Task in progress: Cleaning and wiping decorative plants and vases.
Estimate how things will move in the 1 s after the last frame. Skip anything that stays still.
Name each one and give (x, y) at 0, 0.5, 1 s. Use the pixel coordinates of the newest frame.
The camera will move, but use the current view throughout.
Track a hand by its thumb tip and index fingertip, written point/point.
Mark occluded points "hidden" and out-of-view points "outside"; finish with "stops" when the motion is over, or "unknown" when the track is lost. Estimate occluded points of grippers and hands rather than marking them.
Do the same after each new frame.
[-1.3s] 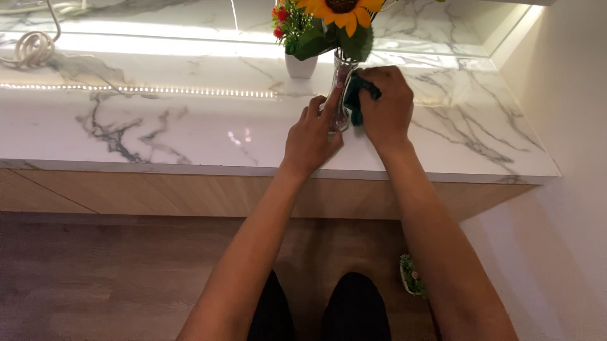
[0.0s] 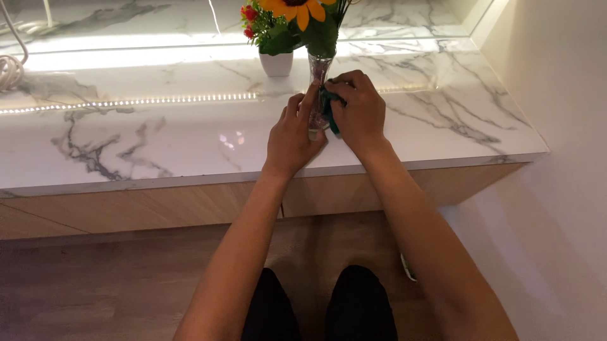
green checked cloth: (331, 108) (352, 107) (361, 105)
left hand: (320, 133)/(314, 80) (317, 133)/(311, 81) (315, 127)/(297, 75)
right hand: (334, 98)/(327, 87) (330, 106)/(325, 98) (329, 129)/(326, 122)

